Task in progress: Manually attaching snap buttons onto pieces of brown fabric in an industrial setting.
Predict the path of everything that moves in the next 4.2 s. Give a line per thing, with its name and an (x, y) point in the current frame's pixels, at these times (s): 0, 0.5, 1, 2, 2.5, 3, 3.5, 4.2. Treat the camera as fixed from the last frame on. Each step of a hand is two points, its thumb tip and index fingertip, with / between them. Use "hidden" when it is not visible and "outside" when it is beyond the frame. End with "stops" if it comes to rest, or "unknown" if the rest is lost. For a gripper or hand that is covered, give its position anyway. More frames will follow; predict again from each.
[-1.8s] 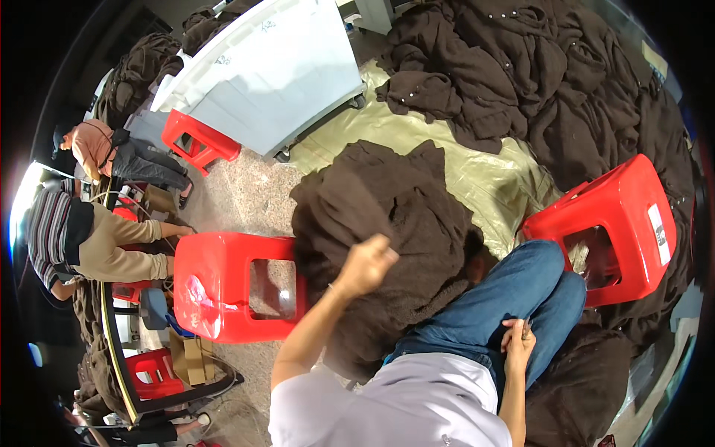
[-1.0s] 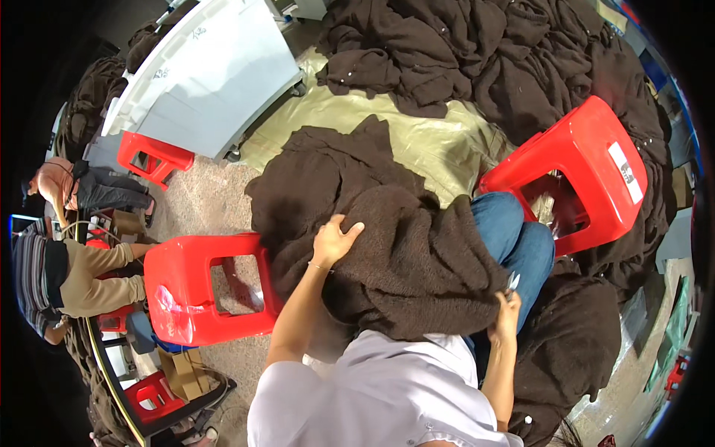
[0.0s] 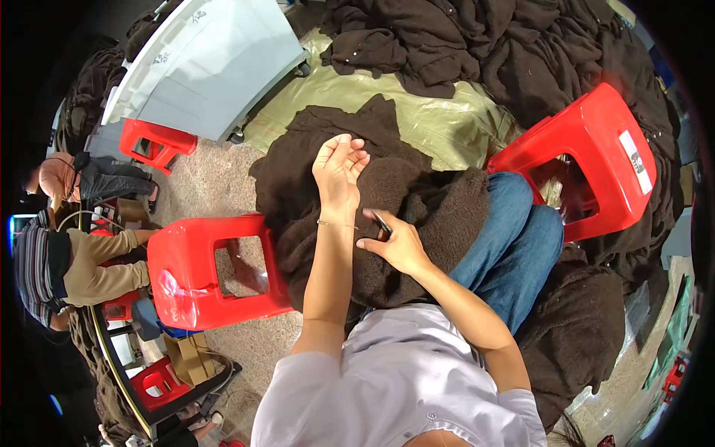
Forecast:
brown knit garment with buttons: (422, 218) (414, 222) (466, 220) (514, 247) (519, 247) (504, 12) (529, 6) (574, 201)
small metal thread snips: (382, 225) (461, 226) (536, 235) (597, 330) (607, 340) (653, 145) (541, 69) (618, 322)
left hand: (345, 138)/(347, 138) (364, 201)/(367, 174) (433, 244)/(434, 235) (425, 231)/(418, 226) (420, 150)/(420, 157) unknown
right hand: (366, 240)/(371, 221) (441, 222)/(440, 218) (524, 226)/(524, 222) (594, 326)/(596, 318) (605, 334)/(602, 327) (626, 109)/(633, 91) (524, 71)/(539, 53) (613, 316)/(625, 298)

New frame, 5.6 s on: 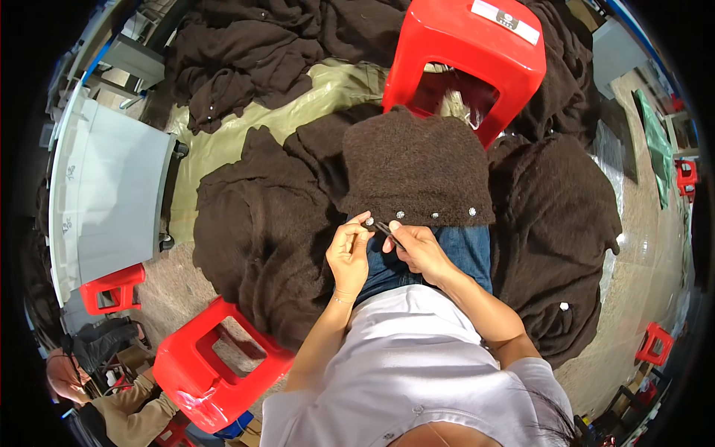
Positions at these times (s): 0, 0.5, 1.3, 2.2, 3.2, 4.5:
small metal thread snips: (388, 232) (378, 238) (379, 252) (436, 231) (410, 215) (415, 223)
left hand: (366, 231)/(366, 229) (366, 236)/(366, 235) (342, 233)/(343, 235) (387, 237)/(383, 235) (387, 233)/(381, 228) (380, 231)/(379, 225)
right hand: (395, 222)/(389, 250) (382, 227)/(384, 256) (388, 239)/(392, 267) (421, 226)/(417, 229) (400, 218)/(399, 212) (402, 230)/(405, 226)

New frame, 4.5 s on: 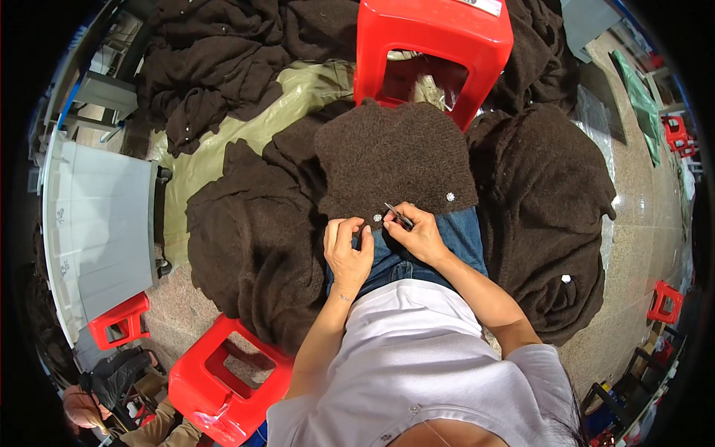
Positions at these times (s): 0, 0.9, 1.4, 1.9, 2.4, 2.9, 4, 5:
small metal thread snips: (399, 216) (395, 215) (391, 229) (380, 234) (379, 235) (379, 235) (441, 225) (443, 209)
left hand: (364, 229)/(361, 223) (368, 216)/(375, 211) (364, 229)/(366, 229) (367, 233)/(368, 230) (369, 235)/(369, 233) (367, 233)/(367, 231) (384, 224)/(386, 221) (408, 225)/(409, 214)
right hand: (386, 225)/(389, 220) (383, 225)/(385, 219) (403, 219)/(390, 248) (387, 229)/(387, 258) (385, 231)/(390, 257) (384, 232)/(391, 254) (428, 225)/(428, 232) (430, 204)/(435, 232)

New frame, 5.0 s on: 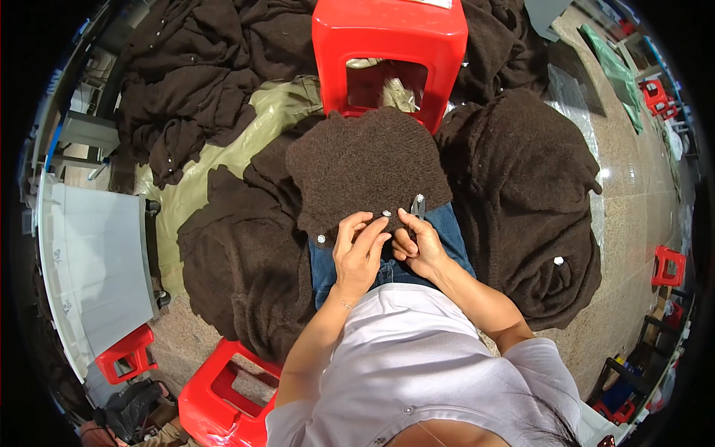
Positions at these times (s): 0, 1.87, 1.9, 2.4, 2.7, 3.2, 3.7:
small metal thread snips: (417, 210) (383, 235) (382, 235) (384, 233) (381, 231) stops
left hand: (382, 231)/(381, 220) (365, 225)/(366, 222) stops
right hand: (403, 207)/(411, 233) (393, 226)/(389, 256) (392, 226)/(388, 256) (392, 228)/(392, 259) (390, 225)/(391, 254) (387, 227)/(394, 250) (388, 227)/(395, 247)

